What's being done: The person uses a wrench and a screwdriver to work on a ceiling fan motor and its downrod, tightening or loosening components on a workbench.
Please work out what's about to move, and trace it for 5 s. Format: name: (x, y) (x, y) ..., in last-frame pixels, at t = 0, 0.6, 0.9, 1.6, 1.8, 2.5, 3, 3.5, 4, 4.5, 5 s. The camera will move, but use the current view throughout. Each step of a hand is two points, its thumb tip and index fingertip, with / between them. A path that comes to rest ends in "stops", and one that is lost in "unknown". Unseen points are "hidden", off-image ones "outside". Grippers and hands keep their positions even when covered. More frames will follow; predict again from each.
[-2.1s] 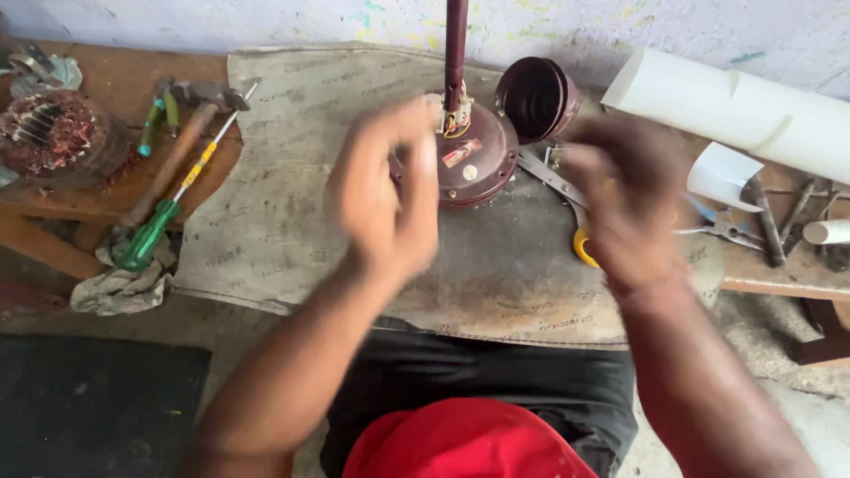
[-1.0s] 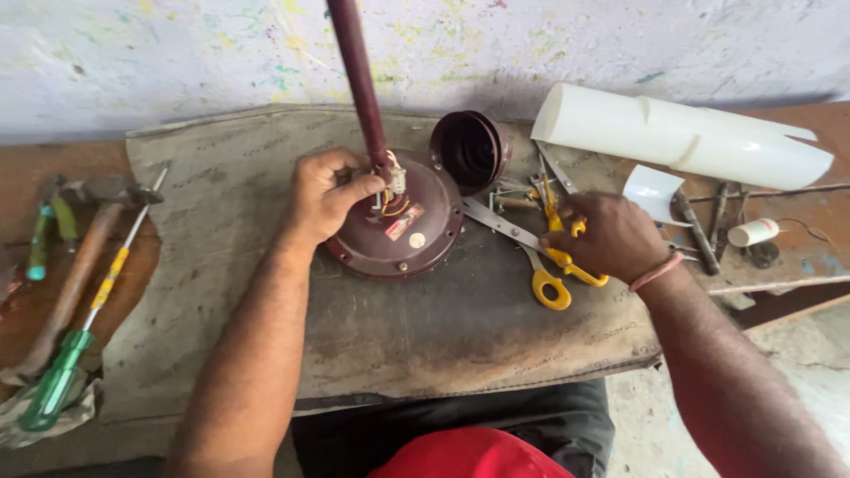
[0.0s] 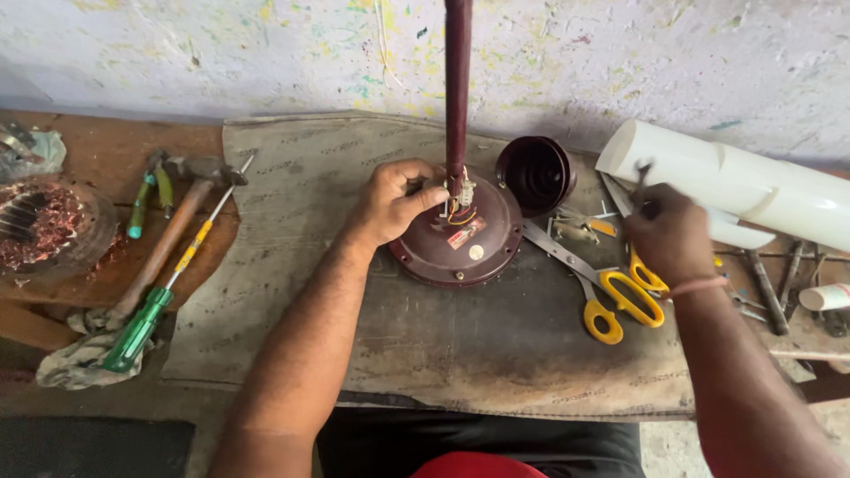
maroon ceiling fan motor: (457, 231) (462, 234) (469, 221) stops
maroon downrod pipe: (457, 82) (469, 75) (508, 56) (488, 61) (488, 66) (507, 69) (502, 80) (490, 80) (500, 75) (489, 76) (486, 73)
steel open-ended wrench: (640, 186) (528, 139) (530, 130) (539, 134) (565, 123) (528, 142) (519, 165) (504, 160) (492, 182) (524, 252) hidden
left hand: (443, 195)/(447, 185) (448, 188)/(446, 179) (467, 170)/(464, 160) (463, 171)/(464, 157) (464, 174)/(467, 157) (476, 174)/(476, 152) (472, 175)/(473, 159) (481, 174)/(467, 173) (477, 169)/(470, 170) (471, 166)/(468, 166) (469, 167)/(469, 168)
right hand: (623, 217)/(630, 203) (526, 136)/(510, 150) (536, 120)/(515, 135) (542, 148)/(524, 126) (581, 108)/(546, 132) (503, 150)/(502, 161) (498, 174)/(503, 171) (486, 173)/(497, 171) (482, 230)/(492, 205) (520, 229)/(512, 233) (565, 433)/(570, 418)

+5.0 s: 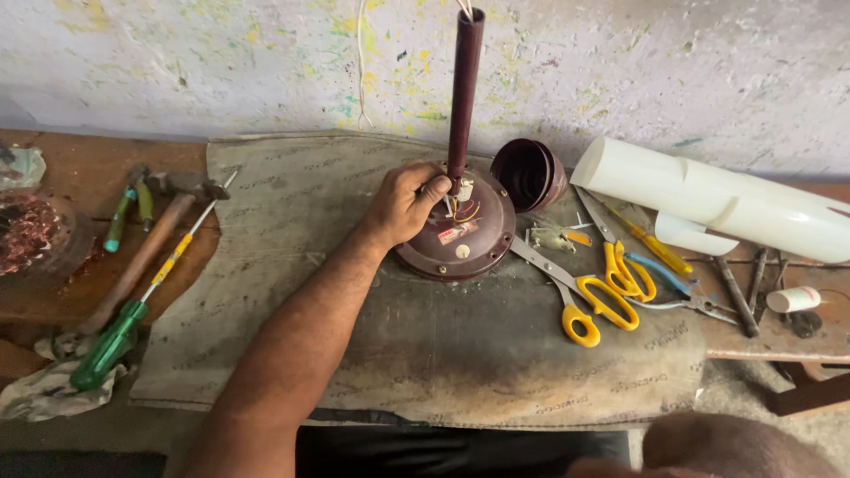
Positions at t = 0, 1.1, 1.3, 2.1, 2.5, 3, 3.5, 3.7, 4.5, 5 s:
steel open-ended wrench: hidden (495, 138) (489, 138) (525, 151) (500, 141) (471, 231) (506, 141) (498, 145) (508, 156) (494, 139)
right hand: (541, 410)/(546, 400) (500, 106)/(489, 137) (482, 120)/(484, 142) (551, 117)/(526, 146) (507, 112)/(495, 142) (477, 251)/(464, 236) (513, 110)/(500, 139) (504, 115)/(493, 146) (523, 129)/(503, 158) (492, 120)/(483, 150)

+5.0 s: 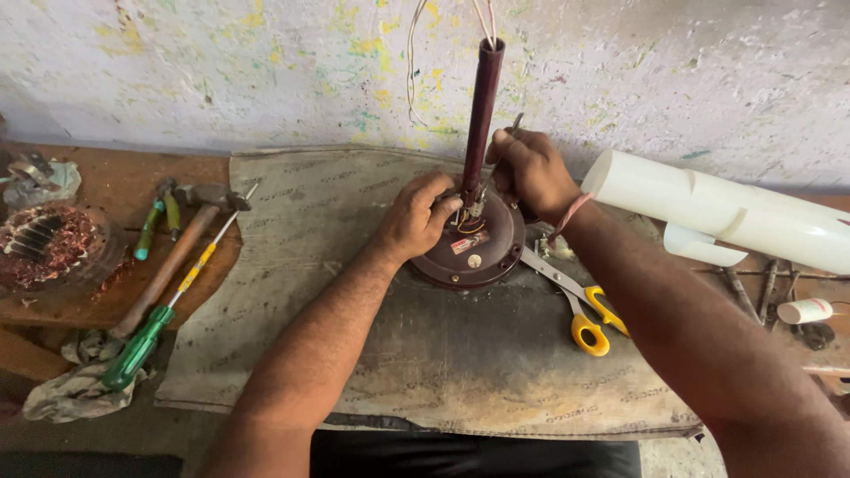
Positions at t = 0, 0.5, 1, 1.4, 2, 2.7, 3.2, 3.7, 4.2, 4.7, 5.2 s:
steel open-ended wrench: (502, 151) (592, 212) (599, 254) stops
left hand: (460, 200)/(455, 192) (464, 198)/(464, 188) (462, 206)/(465, 184) (464, 202)/(463, 188) (469, 196)/(467, 186) stops
right hand: (500, 134)/(492, 162) (578, 245)/(580, 238) (498, 189)/(499, 181) (489, 200)/(486, 191) (492, 200)/(497, 189) (491, 192)/(495, 183) (492, 189)/(497, 190) (491, 189)/(495, 192) (500, 185)/(502, 189) (498, 185)/(500, 188) (488, 201)/(491, 193)

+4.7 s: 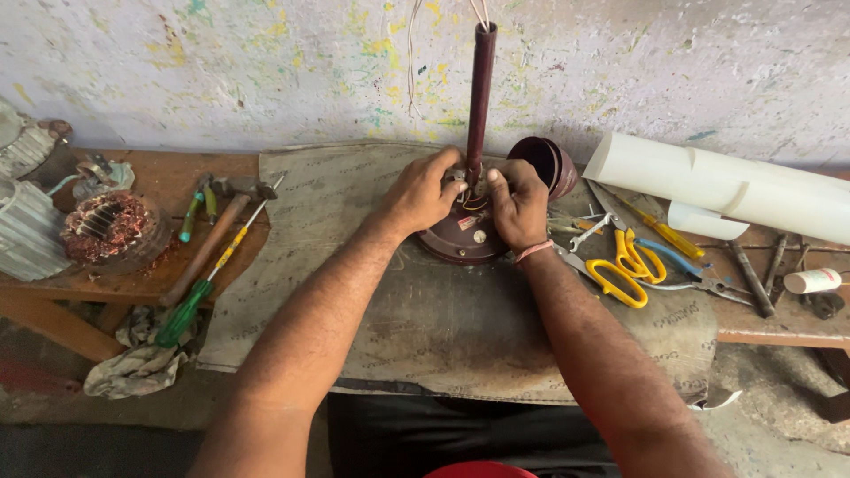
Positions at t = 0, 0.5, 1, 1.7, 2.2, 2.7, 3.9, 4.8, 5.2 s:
left hand: (466, 184)/(463, 164) (466, 184)/(462, 165) (464, 184)/(459, 167) (466, 183)/(461, 169) (465, 181)/(462, 170) (461, 178)/(455, 171) (460, 182)/(461, 161) (455, 181)/(453, 168) (449, 183)/(447, 172)
right hand: (491, 170)/(494, 172) (483, 185)/(485, 177) (481, 185)/(481, 175) (483, 186)/(485, 171) (483, 184)/(482, 175) (478, 186)/(479, 175) (482, 185)/(482, 172) stops

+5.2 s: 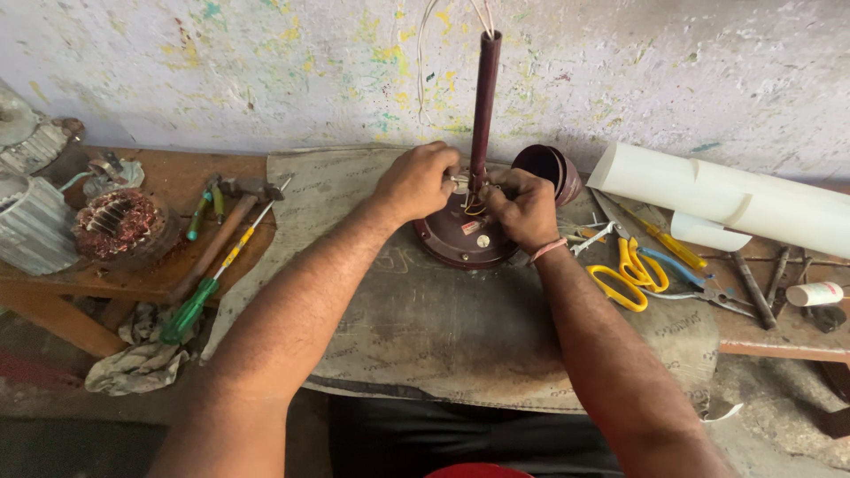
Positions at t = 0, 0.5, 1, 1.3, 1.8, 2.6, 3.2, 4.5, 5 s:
maroon downrod pipe: (483, 106) (483, 106) (483, 106) (483, 106) (478, 92) (480, 87) (491, 81) (490, 121) (483, 137)
left hand: (452, 185)/(450, 174) (469, 233)/(456, 226) (564, 268)/(543, 259) (479, 136)/(455, 117) (486, 152)/(476, 137) (490, 140)/(485, 134) (510, 101)/(488, 135) (469, 149)/(469, 139) (481, 161)/(452, 163)
right hand: (487, 189)/(485, 184) (558, 243)/(550, 235) (562, 240)/(557, 231) (565, 262)/(566, 257) (560, 274)/(564, 270) (557, 275)/(562, 268) (468, 192)/(470, 176) (464, 199)/(479, 174) (467, 193)/(485, 173)

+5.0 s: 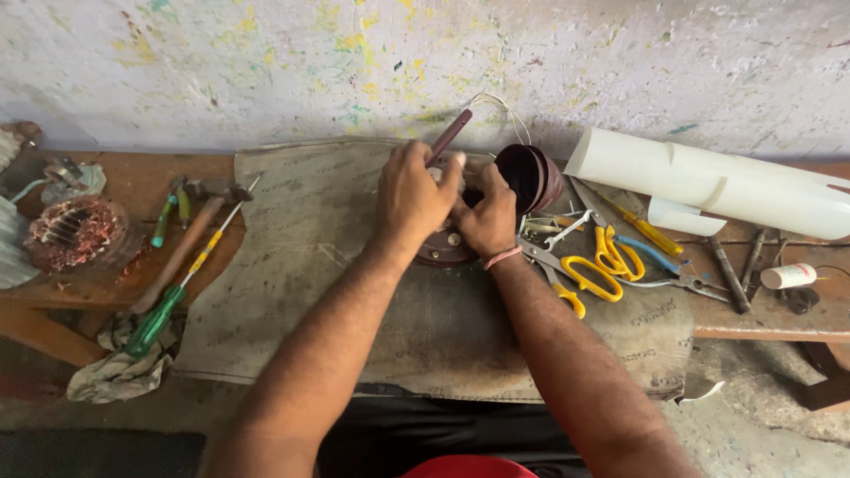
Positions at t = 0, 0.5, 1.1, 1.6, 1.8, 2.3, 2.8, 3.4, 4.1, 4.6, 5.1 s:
maroon ceiling fan motor: (442, 232) (435, 219) (431, 221) (458, 214) (447, 211) (447, 210) (448, 210) (438, 213) stops
maroon downrod pipe: (445, 139) (467, 161) stops
yellow-handled screwdriver: (641, 227) (641, 227) (641, 227) (641, 227) (641, 227) (641, 227) (641, 227) (641, 227) (641, 227) (633, 224) (619, 207)
left hand: (460, 156)/(431, 159) (458, 161)/(446, 151) (450, 166)/(442, 147) (465, 196)/(437, 162) (451, 195)/(438, 162) (443, 203)/(433, 154) (441, 198)/(449, 184) (432, 207)/(440, 198) (446, 195)/(436, 182) (440, 199)/(425, 160) (439, 198)/(428, 165)
right hand: (447, 189)/(465, 169) (460, 206)/(464, 172) (460, 214)/(468, 192) (473, 238)/(490, 218) (457, 247)/(477, 229) (522, 239)/(539, 226) (594, 231)/(605, 224) (466, 220)/(449, 194) (653, 222)/(660, 214) (663, 236)/(660, 220) (678, 263)/(700, 241)

